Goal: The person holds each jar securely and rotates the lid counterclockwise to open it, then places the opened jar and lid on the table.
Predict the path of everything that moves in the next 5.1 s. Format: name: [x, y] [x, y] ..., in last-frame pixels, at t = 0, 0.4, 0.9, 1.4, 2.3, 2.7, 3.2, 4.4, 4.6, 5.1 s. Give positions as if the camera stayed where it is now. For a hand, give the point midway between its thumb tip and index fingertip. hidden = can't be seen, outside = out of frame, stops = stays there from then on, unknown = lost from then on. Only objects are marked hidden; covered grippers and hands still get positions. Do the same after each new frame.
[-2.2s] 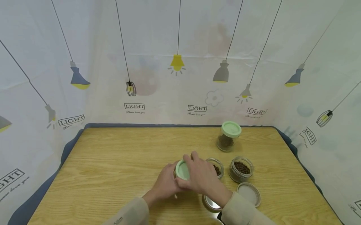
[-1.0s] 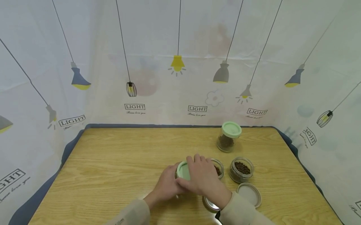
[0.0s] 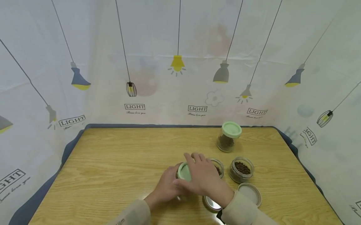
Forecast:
right hand: [180, 165] [183, 168] [184, 170] [182, 163] [185, 170] [183, 169] [184, 164] [183, 171] [181, 170] [184, 166]

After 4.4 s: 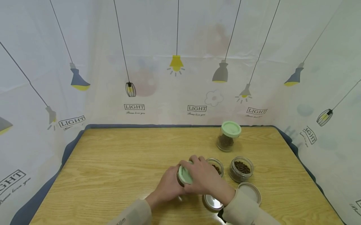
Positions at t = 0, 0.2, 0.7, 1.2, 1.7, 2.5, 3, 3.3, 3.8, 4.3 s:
clear jar of coffee beans: [182, 185] [182, 185] [182, 184] [181, 184] [182, 184] [182, 184] [183, 183] [181, 180] [179, 177] [177, 174]
light green jar lid: [188, 173] [188, 174] [188, 172] [189, 173] [188, 173] [189, 171] [190, 171] [191, 169] [195, 169] [197, 174]
left hand: [191, 172] [191, 171] [193, 171] [192, 173] [192, 173] [193, 174] [193, 174] [192, 172] [187, 171] [182, 168]
right hand: [182, 171] [180, 170] [183, 166] [183, 170] [183, 172] [183, 167] [184, 166] [185, 165] [189, 165] [189, 169]

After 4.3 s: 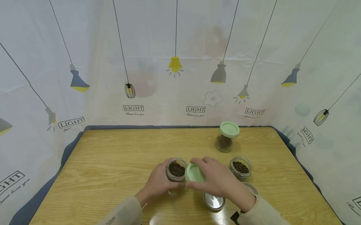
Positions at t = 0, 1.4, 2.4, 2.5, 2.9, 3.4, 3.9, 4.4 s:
clear jar of coffee beans: [177, 174] [173, 173] [173, 172] [173, 172] [174, 172] [175, 173] [179, 173] [184, 174]
light green jar lid: [196, 174] [195, 190] [187, 200] stops
right hand: [188, 169] [188, 184] [183, 194] [183, 195] [185, 195] [184, 197] [189, 191] [194, 190]

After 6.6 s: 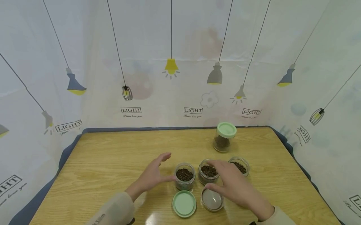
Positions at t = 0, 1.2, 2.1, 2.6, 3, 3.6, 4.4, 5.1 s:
clear jar of coffee beans: [222, 142] [222, 142] [222, 142] [222, 142] [225, 140] [218, 137] [174, 149] [147, 169]
light green jar lid: [227, 129] [227, 129] [226, 129] [226, 129] [230, 127] [223, 122] [173, 133] [142, 158]
right hand: [204, 169] [230, 137] [221, 134] [222, 134] [225, 132] [217, 127] [170, 139] [144, 160]

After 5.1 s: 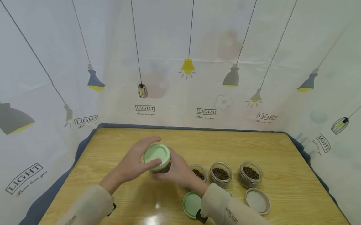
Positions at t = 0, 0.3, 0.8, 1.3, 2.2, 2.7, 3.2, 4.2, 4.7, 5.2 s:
clear jar of coffee beans: [161, 167] [161, 174] [162, 179] [163, 181] [164, 179] [165, 180] [165, 181] stops
light green jar lid: [157, 156] [156, 163] [157, 168] [159, 171] [160, 167] [162, 169] [162, 170] stops
left hand: [163, 147] [169, 162] [170, 166] [171, 169] [172, 159] [174, 168] [173, 171] [175, 171] [173, 172] [172, 170]
right hand: [157, 159] [155, 163] [155, 168] [157, 172] [160, 170] [160, 169] [160, 172] stops

